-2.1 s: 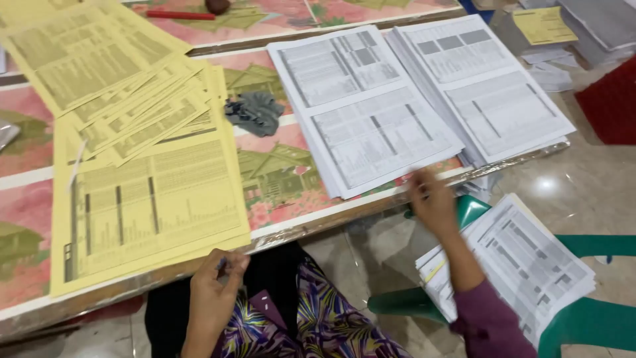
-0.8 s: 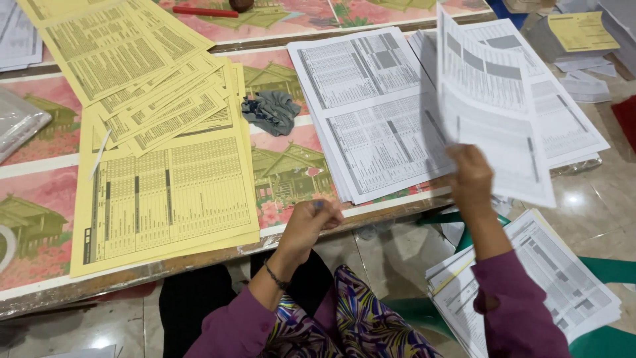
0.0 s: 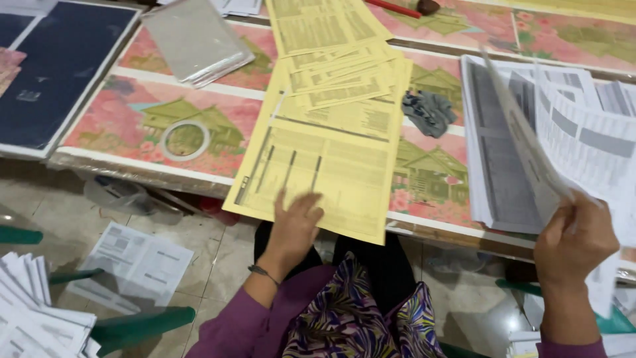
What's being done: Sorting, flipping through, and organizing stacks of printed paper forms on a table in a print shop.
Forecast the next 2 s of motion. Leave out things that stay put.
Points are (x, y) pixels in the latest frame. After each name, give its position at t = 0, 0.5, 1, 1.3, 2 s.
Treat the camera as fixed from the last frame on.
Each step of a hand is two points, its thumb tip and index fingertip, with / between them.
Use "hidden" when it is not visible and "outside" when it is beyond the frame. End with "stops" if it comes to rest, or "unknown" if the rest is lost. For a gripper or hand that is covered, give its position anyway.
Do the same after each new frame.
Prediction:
set of white printed forms: (566, 164) (378, 174) (361, 164) (368, 170) (320, 210)
yellow printed sheet: (318, 164) (299, 234) (309, 218) (309, 218) hidden
left hand: (313, 228)/(321, 216) (310, 281)/(306, 255) (301, 196)/(288, 168) (218, 169)/(182, 153) (265, 217)/(276, 218)
right hand: (576, 203)/(571, 192) (334, 216)/(326, 208) (397, 200)/(387, 188) (415, 203)/(408, 191) (270, 295)/(276, 245)

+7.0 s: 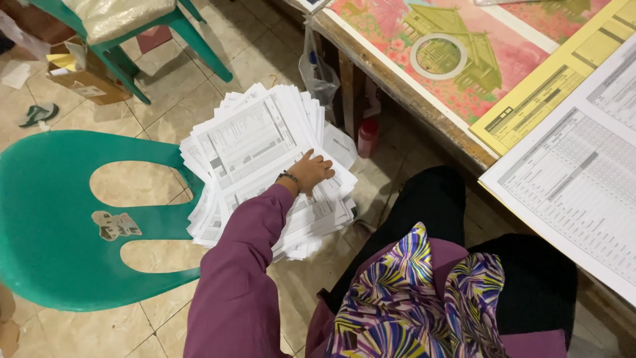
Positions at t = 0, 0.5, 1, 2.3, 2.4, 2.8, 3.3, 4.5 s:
white printed sheet: (268, 159) (266, 160) (306, 179) outside outside (587, 186) (592, 197) (614, 180)
left hand: (305, 195)/(328, 178) (314, 174)/(323, 173) (304, 129)/(315, 116) unknown

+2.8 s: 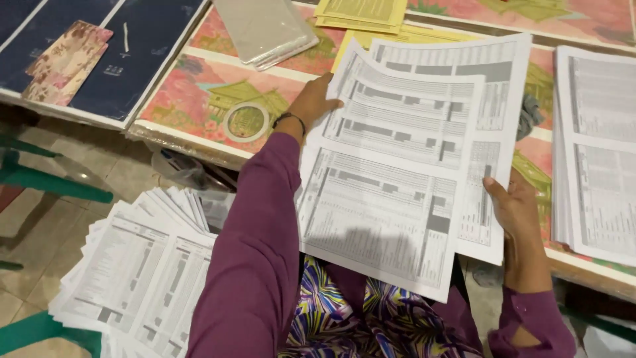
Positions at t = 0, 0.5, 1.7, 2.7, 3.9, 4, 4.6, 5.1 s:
set of white printed forms: (482, 139) (481, 135) (471, 128) (445, 129) (443, 94) (495, 104) outside outside
white printed sheet: (388, 169) (391, 176) (381, 163) (446, 129) (448, 95) (503, 105) outside outside
left hand: (341, 104)/(339, 82) (263, 194)/(267, 198) (284, 202)/(289, 193) (336, 170)/(332, 151) (334, 108)/(348, 77) unknown
right hand: (487, 178)/(488, 162) (489, 182)/(494, 169) (488, 174)/(493, 157) (496, 175)/(508, 153) (562, 168)/(551, 151) (545, 177)/(540, 159) outside outside

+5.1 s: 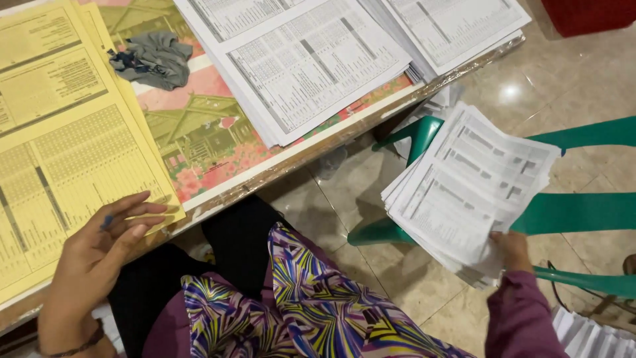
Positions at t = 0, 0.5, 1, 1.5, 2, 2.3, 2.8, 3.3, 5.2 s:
set of white printed forms: (479, 189) (446, 188) (446, 188) (446, 188) (446, 188) (446, 188) hidden hidden hidden
set of white printed forms: (452, 25) (452, 25) outside (272, 58) (244, 68) (0, 109) outside outside hidden
white printed sheet: (479, 189) (450, 189) (450, 189) (450, 189) (450, 189) hidden hidden hidden hidden
yellow printed sheet: (70, 139) (70, 139) (70, 139) (70, 139) (70, 139) (72, 158) (93, 282) (230, 170) hidden
left hand: (141, 226)/(149, 197) (180, 175)/(178, 151) (302, 150)/(288, 116) (255, 148)/(250, 136) (37, 247)/outside (91, 298)/(59, 268) (33, 353)/outside outside outside
right hand: (492, 233)/(498, 240) (471, 116)/(502, 79) (462, 36)/(446, 25) (298, 137)/(285, 133) (297, 100)/(309, 112) (189, 104)/(164, 95) (47, 348)/(55, 311) (186, 212)/(205, 202) unknown

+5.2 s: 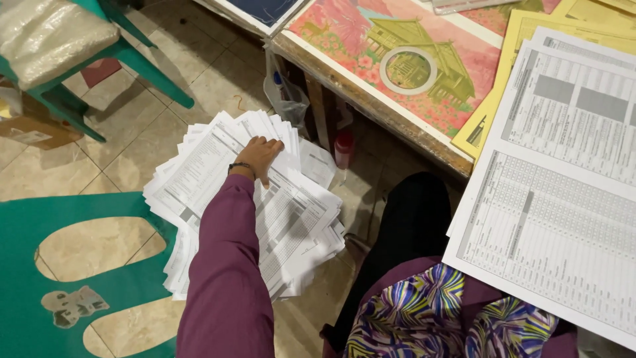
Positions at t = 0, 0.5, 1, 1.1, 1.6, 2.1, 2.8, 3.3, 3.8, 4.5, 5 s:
set of white printed forms: hidden hidden hidden (606, 201) outside outside (635, 214) outside outside outside outside
white printed sheet: (248, 199) (245, 212) (196, 64) (250, 48) (572, 175) (566, 201) outside outside outside outside outside
left hand: (266, 187)/(279, 150) (242, 162)/(244, 155) outside outside (483, 103)/(477, 92) (454, 150)/(454, 140) (501, 196)/(489, 174) outside outside outside outside

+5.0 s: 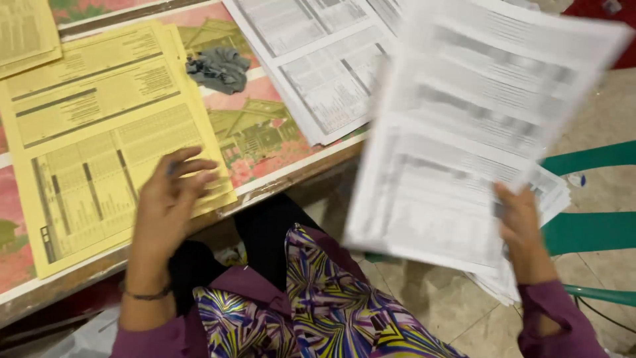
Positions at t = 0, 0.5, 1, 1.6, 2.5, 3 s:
set of white printed forms: (472, 139) (491, 199) (468, 188) (468, 188) (468, 188) hidden
set of white printed forms: hidden (470, 23) (470, 23) (437, 8) (187, 33) (103, 183)
white printed sheet: (472, 139) (491, 199) (468, 188) (468, 188) (468, 188) hidden
yellow printed sheet: (104, 144) (104, 144) (104, 144) (104, 144) (114, 145) (136, 272)
left hand: (202, 175)/(199, 152) (155, 191)/(160, 186) (165, 178)/(156, 167) (331, 152)/(326, 131) (151, 255)/(122, 227) (93, 313)/(89, 307)
right hand: (495, 185)/(496, 169) (516, 234)/(523, 231) (492, 126)/(517, 94) (470, 62)/(460, 59) (239, 93)/(238, 99) (161, 273)/(144, 270)

